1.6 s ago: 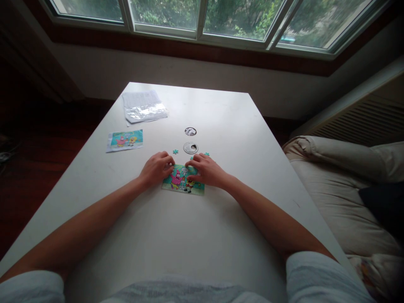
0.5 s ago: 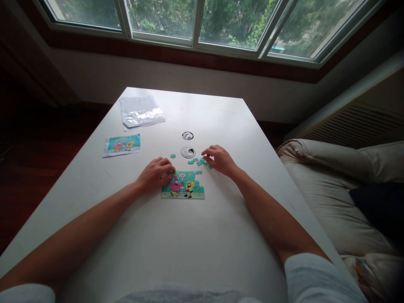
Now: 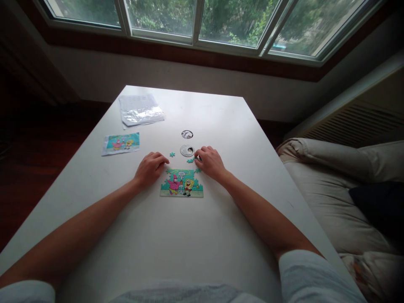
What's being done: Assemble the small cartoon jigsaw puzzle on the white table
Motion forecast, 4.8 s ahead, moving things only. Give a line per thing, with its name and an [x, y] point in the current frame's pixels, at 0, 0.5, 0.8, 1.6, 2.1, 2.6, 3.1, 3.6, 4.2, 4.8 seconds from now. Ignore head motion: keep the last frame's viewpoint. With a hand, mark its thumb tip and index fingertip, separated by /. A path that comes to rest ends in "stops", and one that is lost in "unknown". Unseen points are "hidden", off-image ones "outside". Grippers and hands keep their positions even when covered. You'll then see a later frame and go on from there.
small teal puzzle piece: [196, 157] [196, 157] [191, 156] [179, 166] [164, 168] [165, 168] [167, 169] [168, 167] [168, 167] [163, 164]
left hand: [164, 163]/[169, 165] [164, 164]/[169, 165] [166, 165]/[170, 166] [176, 170]/[180, 166] [163, 169]/[163, 168] [164, 169]/[165, 169] [165, 169]/[166, 170] [167, 169]/[168, 169] [167, 170]/[168, 170] [161, 164]/[163, 165]
right hand: [196, 159]/[196, 158] [196, 159]/[195, 158] [192, 159]/[190, 159] [182, 168]/[183, 168] [183, 175]/[183, 175] [183, 176]/[182, 174] [183, 177]/[182, 174] [194, 162]/[192, 164] [202, 171]/[198, 169] [196, 168]/[193, 168]

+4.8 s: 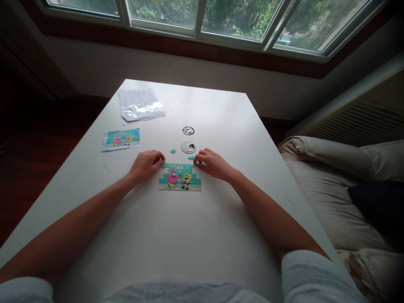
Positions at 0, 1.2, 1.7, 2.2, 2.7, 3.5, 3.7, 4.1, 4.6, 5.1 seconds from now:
small teal puzzle piece: [194, 163] [186, 164] [181, 165] [181, 166] hidden hidden hidden hidden hidden hidden
left hand: [162, 161]/[164, 162] [170, 164]/[173, 166] [173, 166]/[174, 166] [176, 171]/[180, 167] [169, 168]/[171, 165] [168, 169]/[170, 166] [169, 170]/[170, 167] [168, 170]/[169, 168] [169, 168]/[169, 170] [168, 172]/[170, 174]
right hand: [198, 165]/[195, 165] [187, 164]/[187, 163] [183, 168]/[181, 165] [184, 168]/[183, 169] [186, 168]/[184, 169] [187, 172]/[184, 168] [187, 171]/[184, 168] [186, 171]/[184, 167] [187, 171]/[185, 167] [205, 149]/[204, 150]

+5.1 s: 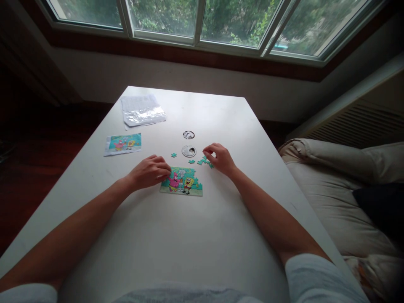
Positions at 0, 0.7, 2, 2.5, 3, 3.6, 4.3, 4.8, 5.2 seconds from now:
small teal puzzle piece: [205, 157] [204, 157] [181, 170] [184, 169] [183, 171] hidden hidden hidden hidden
left hand: [168, 176]/[171, 177] [171, 180]/[178, 178] [167, 167]/[170, 167] [170, 175]/[175, 175] [170, 181]/[177, 178] [170, 184]/[179, 181] [168, 179]/[174, 177] stops
right hand: [205, 153]/[203, 154] [208, 157]/[204, 155] [183, 172]/[182, 172] [187, 169]/[185, 171] [185, 173]/[184, 174] stops

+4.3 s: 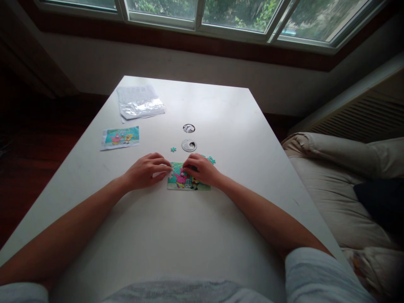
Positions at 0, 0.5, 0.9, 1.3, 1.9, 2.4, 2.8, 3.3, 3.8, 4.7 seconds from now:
partly assembled cartoon jigsaw puzzle: [188, 178] [189, 177] [188, 177] [189, 174] [194, 169] [194, 165] [194, 165] [194, 164] [194, 165] [191, 166]
left hand: [166, 174]/[174, 173] [167, 174]/[174, 172] [168, 176]/[175, 172] [167, 174]/[176, 170] [171, 173]/[180, 166] [176, 172]/[182, 162] [175, 171]/[182, 161] [171, 165]/[176, 161] [172, 170]/[179, 163] [170, 163]/[176, 162]
right hand: [185, 169]/[184, 170] [185, 169]/[184, 170] [185, 169]/[184, 170] [189, 162]/[188, 164] [212, 157]/[210, 154] [214, 152]/[213, 150] [214, 152]/[211, 149] [213, 153]/[212, 151] [214, 152]/[211, 149] [205, 152]/[203, 149]

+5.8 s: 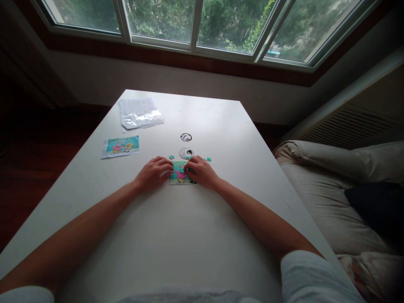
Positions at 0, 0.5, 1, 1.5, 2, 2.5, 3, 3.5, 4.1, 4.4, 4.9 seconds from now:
partly assembled cartoon jigsaw puzzle: [187, 174] [187, 175] [186, 175] [185, 174] [185, 174] [185, 175] [182, 174] [181, 175] [174, 175] [172, 175] [170, 175]
left hand: [171, 172]/[174, 172] [175, 181]/[183, 175] [164, 179]/[172, 178] [164, 180]/[172, 177] [164, 179]/[172, 176] [159, 181]/[172, 177] [159, 181]/[170, 176] [159, 178]/[168, 177] [153, 177]/[161, 176] [152, 175]/[158, 175] [159, 179]/[168, 175]
right hand: [187, 171]/[185, 171] [187, 171]/[183, 171] [189, 170]/[185, 171] [189, 170]/[186, 172] [189, 171]/[185, 172] [188, 171]/[185, 172] [194, 159]/[191, 155] [191, 159]/[189, 157] [199, 158]/[195, 157] [202, 157]/[200, 157] [197, 160]/[196, 157]

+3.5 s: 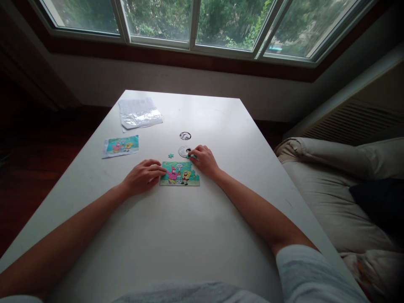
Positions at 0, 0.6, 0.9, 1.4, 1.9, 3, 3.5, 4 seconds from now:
partly assembled cartoon jigsaw puzzle: [180, 173] [174, 174] [171, 173] stops
small teal puzzle piece: hidden hidden hidden hidden hidden [208, 159] [199, 168] [188, 170]
left hand: [158, 176]/[167, 175] [152, 175]/[160, 174] [151, 174]/[158, 174] [159, 177]/[167, 173] stops
right hand: [191, 158]/[189, 156] [199, 156]/[194, 155] [202, 155]/[199, 155] [197, 158]/[195, 155] [198, 159]/[196, 156] [210, 158]/[211, 159] [200, 169]/[206, 169] [191, 171]/[188, 169]

